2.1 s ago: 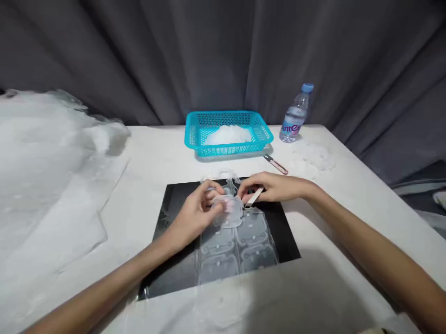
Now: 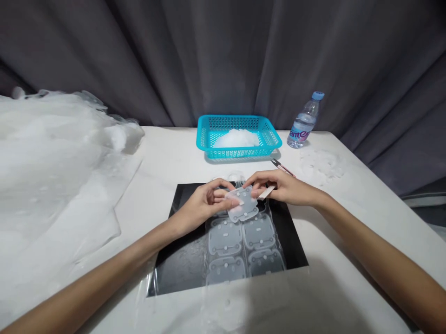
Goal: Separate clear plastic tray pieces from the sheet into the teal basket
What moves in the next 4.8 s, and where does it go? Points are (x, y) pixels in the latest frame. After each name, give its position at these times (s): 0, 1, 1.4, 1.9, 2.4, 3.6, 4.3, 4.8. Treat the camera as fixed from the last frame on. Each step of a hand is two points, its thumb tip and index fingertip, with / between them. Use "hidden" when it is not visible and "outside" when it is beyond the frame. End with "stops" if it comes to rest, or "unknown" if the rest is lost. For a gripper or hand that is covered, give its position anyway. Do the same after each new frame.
white flat craft knife: (266, 192) (265, 188) (263, 190) (260, 190) (262, 188) (264, 184) stops
left hand: (242, 202)/(235, 195) (237, 200)/(231, 190) (238, 201)/(232, 194) (238, 202)/(232, 190) (236, 198)/(230, 188) (237, 198)/(236, 179) (241, 216)/(241, 183) (240, 215)/(242, 184)
right hand: (254, 196)/(244, 190) (253, 191)/(253, 194) (253, 192)/(254, 194) (252, 192)/(245, 192) (252, 192)/(252, 193) (253, 188)/(249, 186) stops

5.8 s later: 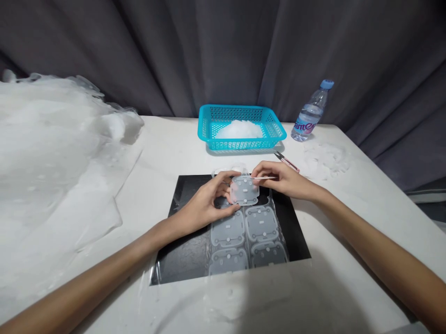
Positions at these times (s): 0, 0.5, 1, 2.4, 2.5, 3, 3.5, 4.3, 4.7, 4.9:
white flat craft knife: (264, 178) (263, 175) (262, 175) (262, 173) (263, 169) (270, 143) (284, 142) (260, 211) stops
clear plastic tray piece: (245, 190) (243, 190) (241, 188) (241, 186) (241, 186) (246, 157) hidden hidden hidden hidden
left hand: (241, 207)/(242, 176) (241, 207)/(241, 174) (242, 206)/(240, 175) (240, 204)/(237, 174) (239, 204)/(236, 174) (239, 204)/(231, 166) (225, 229)/(232, 201) (225, 236)/(230, 198) stops
right hand: (253, 184)/(254, 182) (253, 180)/(247, 176) (253, 181)/(247, 174) (256, 180)/(244, 173) (256, 174)/(249, 178) (256, 145)/(255, 146) (276, 122)/(260, 142) (238, 214)/(231, 217) (240, 218)/(232, 219) (240, 218)/(232, 220)

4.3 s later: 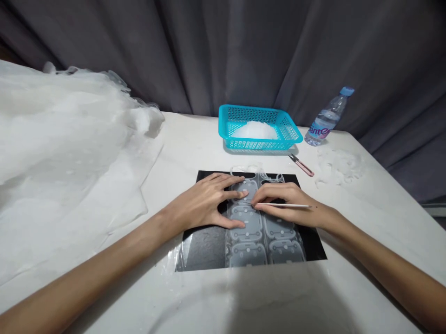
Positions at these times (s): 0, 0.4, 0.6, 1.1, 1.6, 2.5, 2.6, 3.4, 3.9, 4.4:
white flat craft knife: (282, 205) (282, 207) (282, 206) (284, 211) (284, 208) (298, 158) (300, 160) (250, 180) (250, 175) (262, 170)
clear plastic tray piece: (245, 191) (245, 191) (245, 191) (245, 191) (245, 191) (259, 165) (258, 168) (242, 205) (251, 203) (233, 192)
clear plastic molded sheet: (263, 232) (263, 232) (263, 232) (263, 232) (263, 232) (263, 227) (263, 227) (260, 225) (260, 226) (263, 223)
left hand: (243, 228)/(247, 193) (242, 228)/(248, 194) (243, 228)/(248, 194) (244, 227)/(248, 193) (244, 228)/(248, 194) (245, 209)/(242, 166) (248, 209)/(244, 168) (248, 195)/(241, 191) (248, 204)/(251, 211) (233, 175)/(226, 184)
right hand: (259, 207)/(252, 209) (261, 210)/(253, 212) (261, 211)/(253, 212) (263, 210)/(253, 215) (265, 211)/(254, 213) (272, 150)/(269, 157) (273, 154)/(269, 161) (244, 176)/(243, 184) (245, 182)/(247, 184) (250, 175)/(253, 179)

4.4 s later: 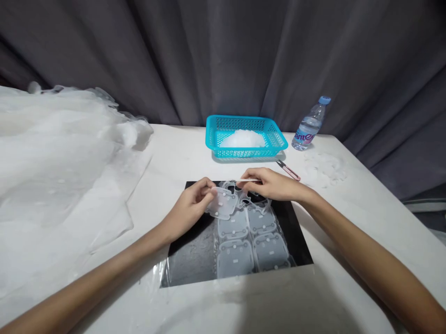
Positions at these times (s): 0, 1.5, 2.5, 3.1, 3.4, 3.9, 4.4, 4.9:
white flat craft knife: (249, 180) (255, 205) (265, 192) (264, 191) (265, 190) (285, 161) (273, 124) (278, 136)
clear plastic tray piece: (222, 203) (227, 216) (237, 209) (239, 205) (240, 203) (252, 171) (255, 135) hidden
left hand: (219, 187)/(214, 196) (237, 207)/(228, 197) (230, 194)/(231, 194) (237, 211)/(230, 191) (237, 207)/(231, 192) (247, 224)/(249, 217) (239, 227)/(248, 211) (260, 235)/(263, 213)
right hand: (237, 185)/(240, 189) (239, 208)/(237, 206) (244, 195)/(244, 196) (246, 194)/(245, 192) (248, 194)/(250, 192) (262, 161)/(264, 161) (261, 126)/(264, 127) (270, 123)/(263, 132)

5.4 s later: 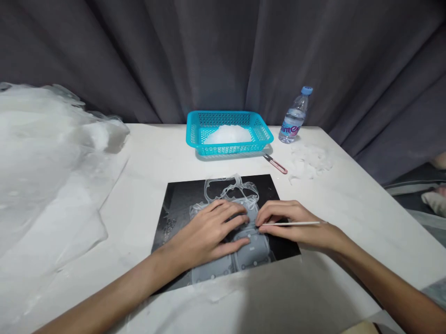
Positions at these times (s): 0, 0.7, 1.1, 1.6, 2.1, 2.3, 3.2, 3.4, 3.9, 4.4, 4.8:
white flat craft knife: (293, 224) (289, 230) (287, 232) (303, 232) (284, 243) (284, 218) (296, 206) (257, 209) (252, 207) (254, 204) (247, 200)
clear plastic tray piece: (249, 216) (249, 216) (249, 216) (249, 216) (249, 216) (243, 212) (234, 223) (235, 226) (234, 226) (235, 223) (256, 252)
clear plastic molded sheet: (232, 236) (232, 236) (232, 236) (232, 236) (232, 236) (232, 236) (232, 236) (232, 236) (232, 238) (233, 237) (235, 226)
left hand: (248, 241)/(250, 220) (250, 247)/(252, 217) (249, 247)/(253, 216) (248, 247)/(251, 216) (252, 241)/(253, 214) (253, 241)/(249, 193) (245, 211)/(238, 220) (244, 210)/(238, 221) (240, 216)/(241, 219) (240, 214)/(240, 218) (246, 256)/(254, 256)
right hand: (260, 230)/(259, 231) (261, 236)/(256, 238) (259, 238)/(253, 239) (271, 234)/(266, 238) (259, 234)/(247, 226) (257, 212)/(250, 215) (269, 185)/(253, 195) (239, 203)/(242, 212) (241, 205)/(243, 211) (245, 210)/(245, 212) (248, 193)/(249, 197)

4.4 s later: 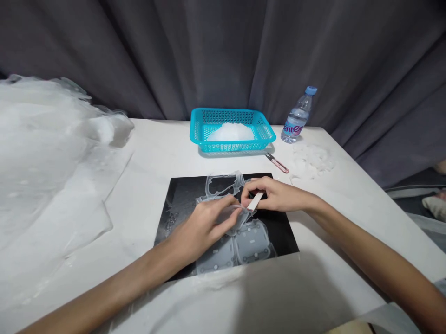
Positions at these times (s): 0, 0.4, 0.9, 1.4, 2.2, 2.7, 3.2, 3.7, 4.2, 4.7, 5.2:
white flat craft knife: (254, 201) (247, 197) (270, 204) (271, 197) (269, 194) (268, 188) (270, 175) (271, 174) (256, 184) (254, 186) (259, 184)
clear plastic tray piece: (236, 218) (255, 246) (233, 211) (231, 209) (232, 209) (234, 200) (237, 187) (237, 187) (222, 201) (219, 205) (221, 202)
clear plastic molded sheet: (233, 232) (234, 223) (232, 229) stops
left hand: (241, 211)/(240, 214) (245, 250)/(253, 251) (234, 198)/(231, 204) (228, 193)/(227, 202) (217, 182)/(229, 194) (221, 227)/(223, 202) (216, 239)/(225, 213) (213, 248)/(227, 214) (222, 199)/(222, 182) (217, 194)/(220, 182) (224, 211)/(216, 189)
right hand: (245, 207)/(245, 209) (248, 191)/(249, 195) (247, 207)/(244, 203) (244, 199)/(243, 196) (244, 196)/(240, 195) (245, 189)/(245, 191) (248, 176)/(249, 179) (249, 173)/(248, 175) (235, 185)/(232, 187) (233, 194)/(230, 189) (233, 190)/(234, 185)

